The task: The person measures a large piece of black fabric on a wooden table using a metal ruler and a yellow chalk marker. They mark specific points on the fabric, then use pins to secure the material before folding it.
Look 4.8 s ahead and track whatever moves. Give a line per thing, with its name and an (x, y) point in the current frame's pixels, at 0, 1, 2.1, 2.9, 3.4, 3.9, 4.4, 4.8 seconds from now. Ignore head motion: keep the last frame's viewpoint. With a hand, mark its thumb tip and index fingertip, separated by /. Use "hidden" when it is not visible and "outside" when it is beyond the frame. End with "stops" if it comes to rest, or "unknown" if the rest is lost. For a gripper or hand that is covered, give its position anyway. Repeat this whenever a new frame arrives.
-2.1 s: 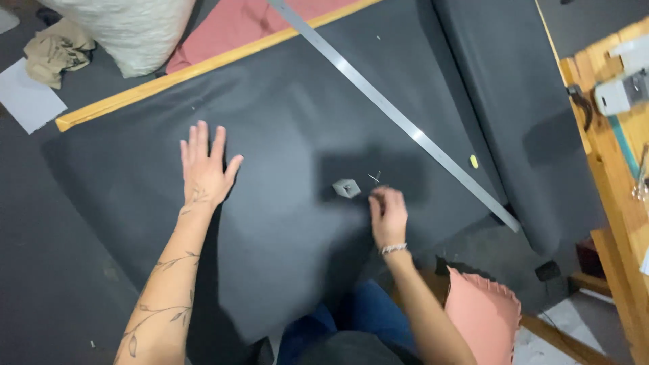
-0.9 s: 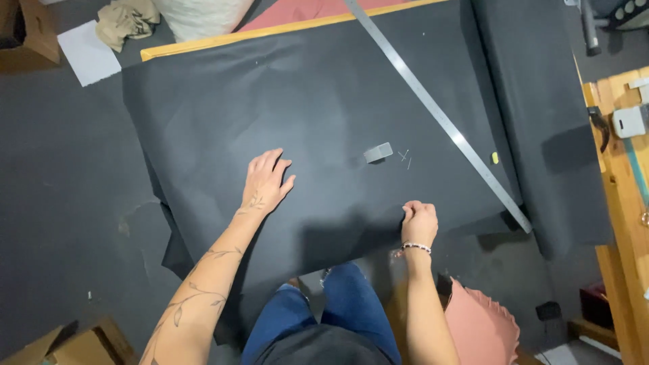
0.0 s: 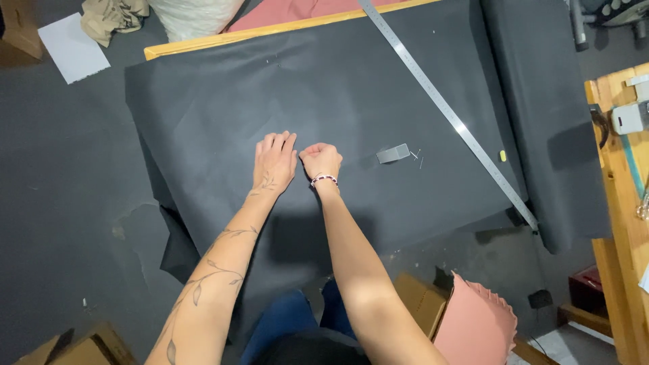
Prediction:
sewing pin: (301, 154) (300, 139) stops
sewing pin: hidden hidden hidden (332, 234) (324, 233) (323, 229) (324, 220) (316, 176)
left hand: (294, 150)/(293, 137) (300, 155)/(295, 129) (331, 238)/(332, 216) (329, 246)/(327, 226) (324, 236)/(323, 223) (322, 235)/(323, 220) (323, 232)/(323, 218) (264, 173)/(238, 147)
right hand: (304, 156)/(305, 154) (303, 146)/(315, 147) (417, 176)/(418, 175) (334, 242)/(337, 241) (326, 236)/(328, 235) (326, 232)/(328, 231) (329, 222)/(342, 221) (416, 197)/(439, 189)

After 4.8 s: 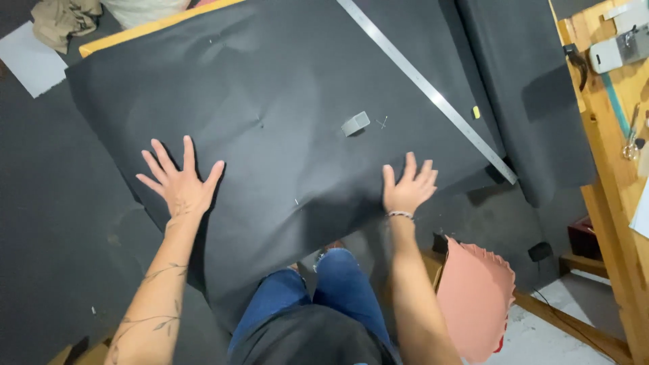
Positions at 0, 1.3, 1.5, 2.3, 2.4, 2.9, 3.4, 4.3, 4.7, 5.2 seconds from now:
large black fabric: (309, 122) (313, 125) (313, 125) (313, 125) (313, 125) (320, 129) (319, 143) (320, 151) (318, 144) (316, 138)
sewing pin: hidden hidden hidden hidden hidden (341, 224) (318, 251) (316, 251) (314, 248) (311, 237)
left hand: (221, 163)/(189, 141) (259, 161)/(247, 132) (300, 218)/(300, 188) (303, 235)/(300, 206) (302, 235)/(300, 210) (310, 262)/(308, 265) (318, 263)/(313, 268) (328, 288)/(331, 291) (301, 243)/(305, 231) (305, 246)/(305, 233)
right hand: (386, 168)/(408, 156) (379, 97)/(378, 78) (379, 97)/(370, 83) (378, 132)/(380, 134) (365, 159)/(362, 159) (344, 222)/(343, 218) (317, 244)/(319, 240) (318, 246)/(317, 242) (315, 242)/(316, 238) (311, 235)/(313, 232)

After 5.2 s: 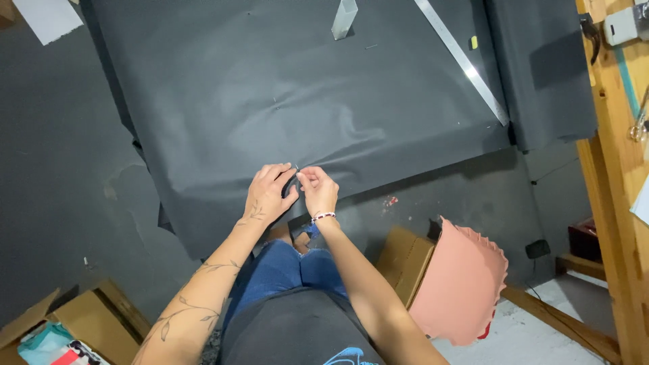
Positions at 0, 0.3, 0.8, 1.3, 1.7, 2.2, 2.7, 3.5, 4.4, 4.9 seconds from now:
sewing pin: (371, 46) (371, 46) (371, 46) (371, 46) (371, 46) (371, 46) (371, 46) (371, 46) (365, 37) outside
left hand: (292, 187)/(293, 173) (296, 194)/(296, 173) (300, 204)/(303, 177) (303, 210)/(303, 177) (276, 186)/(276, 189) (249, 153)/(232, 129) (249, 152)/(231, 126) (333, 131)/(313, 115) (382, 109)/(379, 104) (366, 141)/(365, 137)
right hand: (300, 176)/(302, 175) (302, 182)/(314, 181) (312, 205)/(324, 213) (311, 218)/(316, 219) (343, 183)/(348, 186) (333, 160)/(337, 155) (366, 129)/(368, 128) (472, 40)/(470, 34) (370, 58)/(366, 45) outside

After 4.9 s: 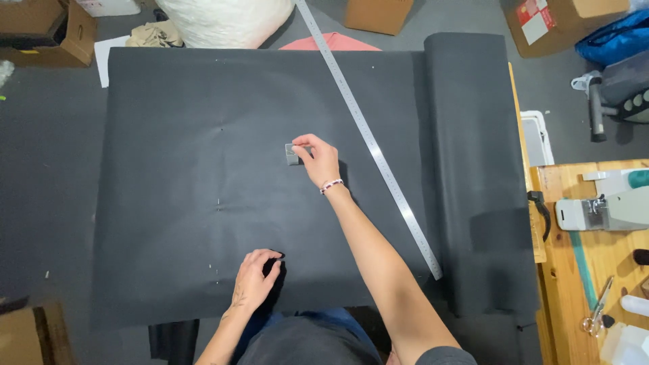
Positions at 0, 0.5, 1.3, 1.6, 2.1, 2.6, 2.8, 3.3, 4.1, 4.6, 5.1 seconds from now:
large black fabric: (304, 182) (304, 182) (304, 182) (304, 182) (304, 182) (304, 182) (304, 182) (304, 182) (298, 177) (282, 163) (264, 163)
long metal ruler: (360, 122) (360, 122) (360, 122) (360, 122) (360, 118) (353, 140) (342, 152) (270, 170) (231, 172) stops
clear plastic pin container: (292, 154) (292, 154) (270, 229) stops
left hand: (277, 263)/(281, 257) (279, 276)/(284, 273) (270, 280)/(276, 278) (246, 254)/(250, 249) (253, 220)/(251, 209) (314, 197)/(311, 177) (319, 167)/(306, 166) (280, 192)/(262, 180) (227, 212)/(194, 194) (207, 239)/(169, 228) (215, 254)/(173, 243)
right hand: (298, 147)/(294, 146) (304, 168)/(304, 144) (269, 238)/(267, 227) (327, 235)/(328, 220) (394, 222)/(409, 219) (386, 247)/(390, 243) (385, 261)/(386, 262) (360, 286)/(365, 277) (427, 221)/(463, 219) (402, 177)/(434, 164) (389, 143)/(417, 122)

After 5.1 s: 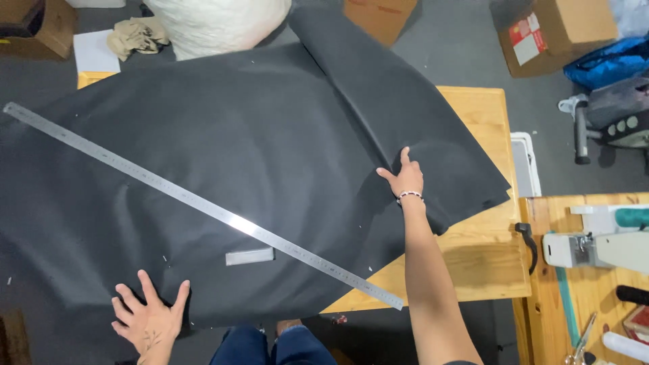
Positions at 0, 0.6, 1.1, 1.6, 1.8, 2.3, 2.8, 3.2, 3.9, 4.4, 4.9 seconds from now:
large black fabric: (248, 177) (242, 187) (256, 187) (269, 199) (265, 201) (272, 197) (270, 195) (253, 191) (220, 191) (239, 208) (241, 211)
long metal ruler: (203, 206) (203, 206) (203, 206) (203, 206) (203, 206) (203, 206) (203, 206) (215, 205) (173, 204) (170, 246) (142, 254)
clear plastic pin container: (249, 257) (249, 257) (249, 257) (249, 257) (249, 257) (249, 257) (249, 257) (216, 257) (198, 253) (183, 250) (157, 252)
left hand: (187, 286)/(139, 274) (179, 279)/(132, 266) (168, 267)/(127, 246) (165, 255)/(131, 225) (165, 256)/(129, 225) (159, 262)/(126, 240) (237, 274)/(224, 245) (270, 288)/(270, 262) (247, 285)/(257, 267) (219, 277)/(228, 262) (196, 271)/(208, 255)
right hand: (378, 168)/(407, 147) (394, 172)/(406, 156) (406, 216)/(416, 195) (404, 254)/(422, 240) (398, 257)/(419, 244) (453, 229)/(456, 232) (471, 222)/(498, 236) (451, 212)/(467, 209) (342, 228)/(356, 231) (365, 228)/(382, 231) (377, 223)/(392, 220)

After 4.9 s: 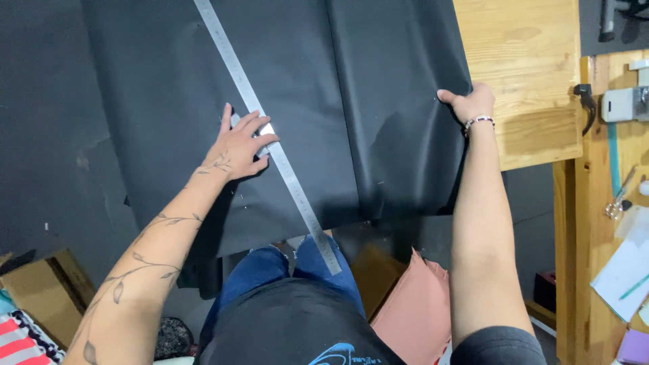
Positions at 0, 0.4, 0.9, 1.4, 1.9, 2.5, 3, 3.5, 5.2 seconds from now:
large black fabric: (284, 106) (249, 102) (221, 94) (232, 91) (230, 84) (238, 80) (261, 90) (282, 94) (157, 95)
long metal ruler: (253, 106) (234, 101) (193, 58) (271, 28) (271, 28) (271, 28) (271, 28) (271, 28) hidden
clear plastic pin container: (241, 128) (227, 123) (239, 124) (256, 126) (256, 126) (256, 126) (256, 126) (256, 126) hidden
left hand: (268, 158)/(276, 141) (264, 158)/(269, 139) (254, 139)/(251, 134) (188, 131)/(143, 112) (195, 119)/(152, 99) (223, 120)/(201, 94) (148, 161)/(120, 158) (128, 70)/(97, 47) (203, 217)/(183, 214)
right hand: (439, 92)/(454, 88) (387, 89)/(399, 81) (254, 129)/(276, 109) (320, 29)/(350, 35) (337, 24)/(352, 25) (410, 76)/(423, 78) (431, 107)/(445, 109) (423, 148)/(431, 158) unknown

